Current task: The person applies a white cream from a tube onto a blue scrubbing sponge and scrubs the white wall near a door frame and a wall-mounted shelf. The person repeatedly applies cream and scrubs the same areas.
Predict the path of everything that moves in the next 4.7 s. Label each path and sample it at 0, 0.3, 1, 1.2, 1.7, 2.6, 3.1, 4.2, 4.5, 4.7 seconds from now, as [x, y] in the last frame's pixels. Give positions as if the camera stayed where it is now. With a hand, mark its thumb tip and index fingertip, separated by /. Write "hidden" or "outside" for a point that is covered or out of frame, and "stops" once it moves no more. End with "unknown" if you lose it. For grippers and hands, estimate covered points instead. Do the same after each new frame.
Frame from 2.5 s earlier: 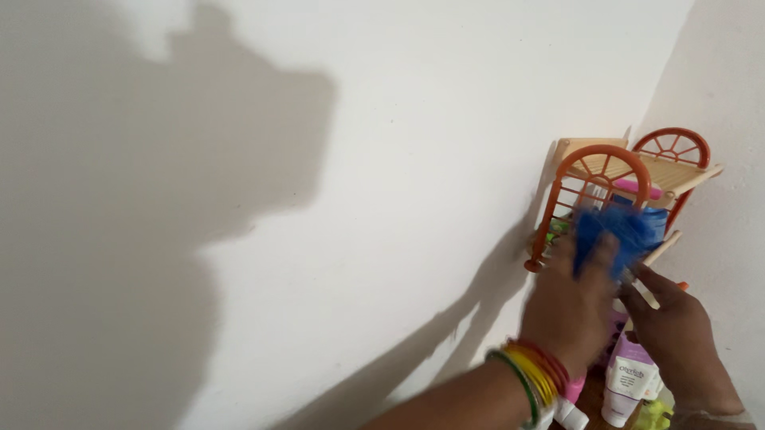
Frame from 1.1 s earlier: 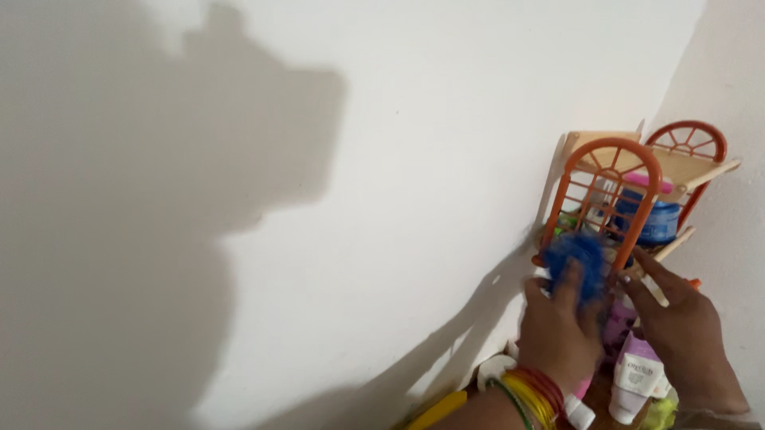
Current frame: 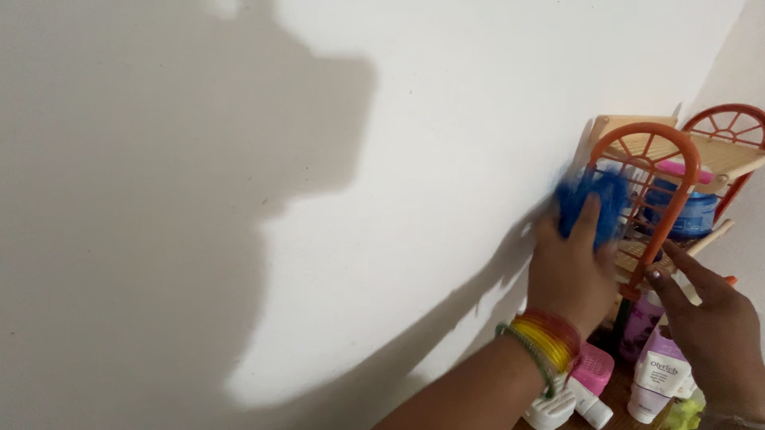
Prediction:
blue scrubbing sponge: [592, 205] [595, 204] [625, 160] [583, 250] [605, 199] [667, 216] [621, 164] [634, 232] [603, 224] [655, 255]
left hand: [607, 254]/[588, 205] [622, 244]/[597, 194] [634, 223]/[622, 168] [609, 284]/[592, 233] [621, 257]/[629, 204] [654, 249]/[656, 197] [646, 216]/[639, 164] [639, 285]/[638, 235] [618, 284]/[624, 238] [632, 288]/[651, 243]

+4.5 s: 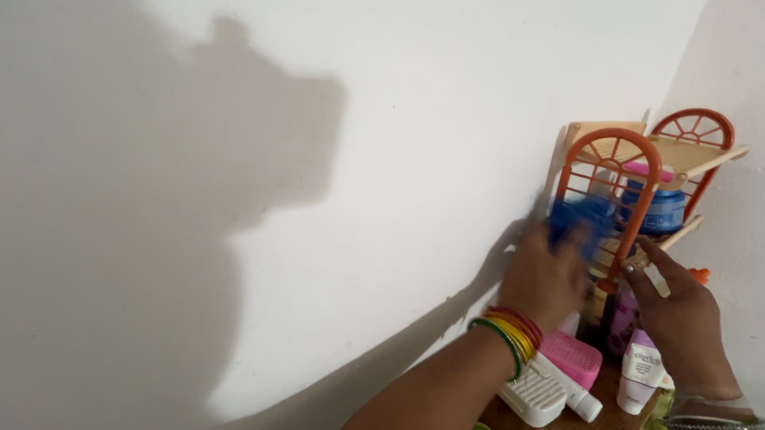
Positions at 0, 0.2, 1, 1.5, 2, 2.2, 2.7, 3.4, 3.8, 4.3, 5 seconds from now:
blue scrubbing sponge: [580, 225] [627, 252] [651, 259] [618, 182] [604, 146] [647, 266] [640, 220] [659, 270] [658, 215] [598, 240] [621, 224]
left hand: [596, 281]/[599, 237] [609, 283]/[623, 240] [637, 274]/[657, 233] [626, 219]/[618, 206] [619, 191]/[603, 180] [629, 272]/[638, 250] [600, 250]/[644, 243] [612, 269]/[664, 270] [608, 244]/[664, 229] [596, 253]/[587, 217] [610, 259]/[622, 211]
right hand: [628, 275]/[644, 250] [627, 273]/[646, 250] [625, 272]/[643, 249] [625, 275]/[645, 251] [625, 275]/[647, 248] [622, 279]/[645, 245] [623, 289]/[646, 263] [628, 285]/[641, 265] [623, 286]/[646, 257] [619, 282]/[644, 239] [622, 284]/[649, 243]

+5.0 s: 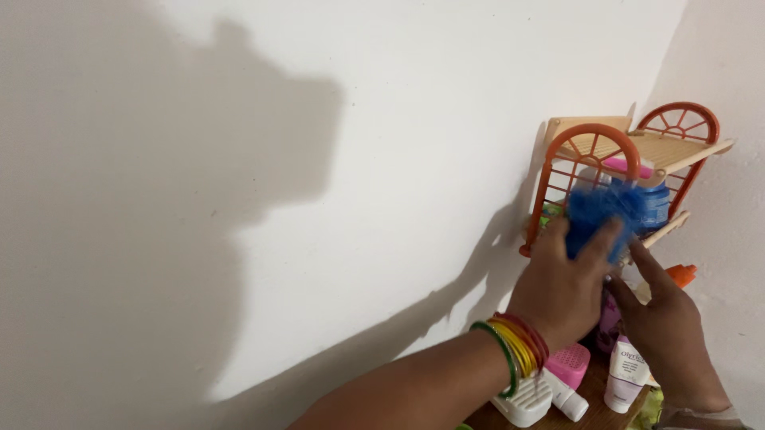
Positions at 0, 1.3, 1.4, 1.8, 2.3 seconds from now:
blue scrubbing sponge: [602, 220] [593, 227] [554, 185] [563, 195] [609, 248]
left hand: [592, 255]/[603, 206] [593, 249]/[573, 213] [581, 228]/[566, 184] [587, 240]/[574, 193] [602, 277]/[593, 238]

